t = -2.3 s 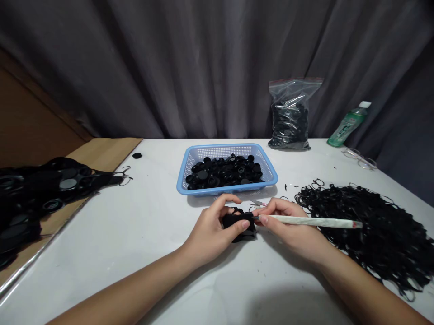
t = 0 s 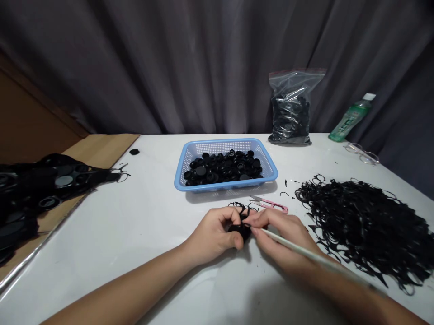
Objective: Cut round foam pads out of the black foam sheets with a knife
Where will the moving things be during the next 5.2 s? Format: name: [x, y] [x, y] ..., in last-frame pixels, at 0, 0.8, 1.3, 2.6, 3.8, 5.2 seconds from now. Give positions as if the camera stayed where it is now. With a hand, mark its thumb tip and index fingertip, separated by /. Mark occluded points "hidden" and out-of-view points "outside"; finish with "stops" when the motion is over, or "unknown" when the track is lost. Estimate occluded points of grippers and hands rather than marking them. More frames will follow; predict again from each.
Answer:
white-wrapped craft knife: [312, 256] [333, 225] [313, 228] [302, 195] [317, 222] [318, 221]
black foam sheet piece: [241, 226] [250, 231] [238, 242] [244, 228] [242, 226] [246, 225]
round black foam pad: hidden [240, 213] [231, 220] [241, 214] [247, 217] [241, 218]
left hand: [245, 244]/[234, 235] [238, 207]/[248, 210] [239, 219]/[231, 229] [247, 217]/[245, 199] [248, 214]/[247, 210] [235, 217]/[241, 226]
right hand: [255, 230]/[252, 234] [293, 192]/[293, 197] [258, 225]/[267, 229] [268, 183]/[275, 189] [261, 215]/[266, 218] [262, 213]/[265, 216]

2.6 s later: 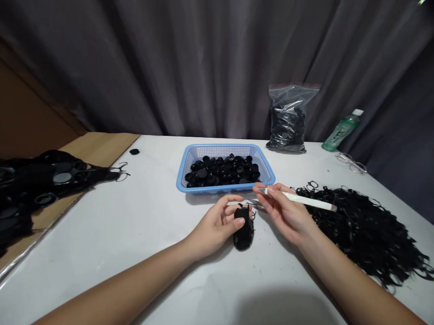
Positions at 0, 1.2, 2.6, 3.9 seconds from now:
white-wrapped craft knife: [298, 199] [312, 223] [312, 223] [288, 213]
pink thread snips: [256, 205] [256, 205] [256, 205] [272, 196]
left hand: [247, 218]/[245, 201] [247, 215]/[247, 211] [237, 216]/[241, 226] [244, 218]/[239, 215]
right hand: [267, 186]/[273, 192] [261, 216]/[265, 219] [261, 214]/[263, 218] [273, 206]/[281, 212]

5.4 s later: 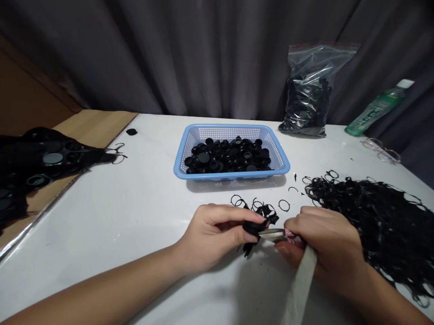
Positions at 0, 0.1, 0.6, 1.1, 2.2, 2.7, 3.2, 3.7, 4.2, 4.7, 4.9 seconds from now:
white-wrapped craft knife: [302, 280] [302, 280] [300, 279] [361, 274] [314, 189] [313, 202] [293, 209] [306, 186] [298, 198] [310, 284] [311, 285]
pink thread snips: [283, 235] [283, 235] [284, 234] [301, 234] [297, 197] [289, 215] [283, 216] [293, 195] [282, 210] [287, 235] [288, 237]
black foam sheet piece: [259, 224] [259, 224] [259, 224] [257, 229] [263, 249] [264, 246] [265, 250] [266, 249] [264, 245] [259, 236] [261, 233]
round black foam pad: [253, 227] [253, 227] [253, 227] [256, 224] [262, 235] [257, 230] [258, 234] [260, 234] [257, 230] [251, 231] [251, 229]
left hand: [259, 236]/[264, 221] [260, 236]/[264, 222] [258, 237]/[267, 221] [259, 232]/[266, 216] [268, 248]/[270, 234] [267, 249]/[264, 235] [267, 248]/[263, 239] [267, 249]/[262, 239] [264, 242]/[262, 233] [258, 241]/[261, 226] [259, 235]/[265, 220]
right hand: [275, 244]/[292, 248] [277, 241]/[291, 248] [276, 241]/[292, 247] [270, 246]/[282, 237] [280, 206]/[289, 214] [265, 234]/[270, 228] [270, 232]/[273, 234] [279, 201]/[281, 212] [275, 224]/[268, 221] [284, 249]/[286, 244] [286, 252]/[287, 244]

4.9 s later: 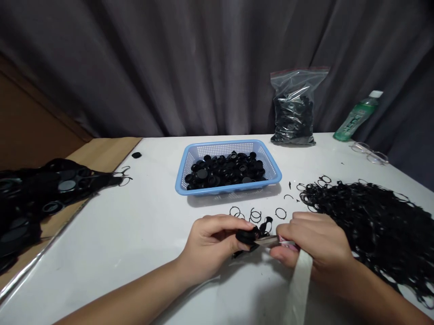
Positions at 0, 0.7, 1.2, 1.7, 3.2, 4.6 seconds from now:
white-wrapped craft knife: [300, 283] [302, 288] [302, 288] [302, 288] [305, 201] [267, 210]
pink thread snips: [279, 241] [277, 246] [277, 246] [278, 245] [281, 216] [257, 214]
black foam sheet piece: [254, 238] [257, 237] [258, 237] [260, 235] [251, 257] [246, 237]
round black foam pad: [245, 236] [248, 239] [248, 239] [249, 239] [259, 226] hidden
left hand: [254, 242]/[256, 226] [256, 244]/[259, 232] [256, 243]/[258, 232] [256, 244]/[259, 230] [231, 209]/[252, 240] [241, 208]/[244, 214]
right hand: [274, 253]/[280, 249] [271, 257]/[277, 250] [271, 257]/[281, 253] [272, 256]/[280, 251] [265, 233]/[259, 223] [263, 214]/[260, 206]

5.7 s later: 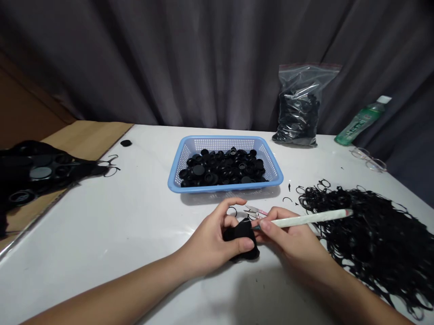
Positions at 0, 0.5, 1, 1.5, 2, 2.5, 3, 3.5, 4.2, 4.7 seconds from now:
white-wrapped craft knife: [304, 219] [307, 223] [309, 224] [317, 250] [318, 217] [323, 221] [333, 201] [291, 231] [263, 236] [297, 236]
pink thread snips: [258, 212] [258, 212] [258, 212] [258, 212] [258, 212] [258, 212] [258, 212] [258, 212] [264, 217] [280, 205]
black foam sheet piece: [242, 241] [242, 244] [243, 244] [245, 245] [255, 243] [260, 253] [266, 227] [250, 277] [256, 273] [256, 273]
round black foam pad: hidden hidden hidden hidden hidden hidden [237, 243] [237, 232] [239, 231] [236, 233]
left hand: [253, 240]/[244, 206] [257, 246]/[245, 207] [257, 244]/[245, 207] [254, 241]/[256, 225] [247, 239]/[253, 241] [237, 235]/[246, 240] [240, 249]/[229, 222] [189, 233]/[230, 218] [244, 247]/[230, 230] [242, 245]/[229, 222]
right hand: [261, 222]/[265, 232] [259, 224]/[264, 232] [261, 227]/[265, 235] [262, 227]/[258, 235] [265, 216]/[271, 226] [265, 217]/[275, 230] [279, 201]/[290, 211] [254, 258]/[261, 262] [265, 218]/[265, 218] [277, 211]/[278, 216]

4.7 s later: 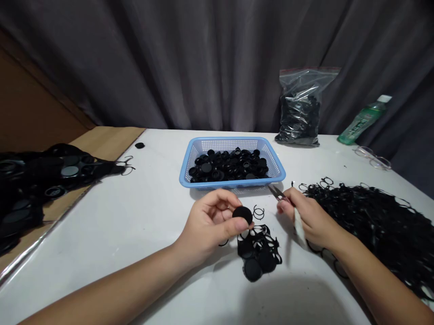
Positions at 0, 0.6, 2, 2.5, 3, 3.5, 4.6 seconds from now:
white-wrapped craft knife: [299, 226] [316, 271] [310, 276] [309, 277] [309, 239] [274, 209] [263, 230]
pink thread snips: [281, 196] [285, 224] [282, 234] [280, 235] [291, 206] [271, 203] [261, 212]
round black foam pad: [242, 216] [251, 221] [253, 228] [252, 228] [250, 223] [238, 208] [214, 166]
left hand: [247, 224]/[236, 208] [256, 233]/[249, 218] [258, 238]/[255, 227] [258, 240]/[255, 228] [258, 241]/[247, 214] [235, 214]/[235, 199] [203, 165]/[208, 163]
right hand: [279, 203]/[281, 209] [279, 234]/[272, 228] [277, 241]/[283, 245] [275, 243]/[283, 245] [287, 208]/[286, 215] [273, 205]/[269, 208] [270, 213]/[255, 202]

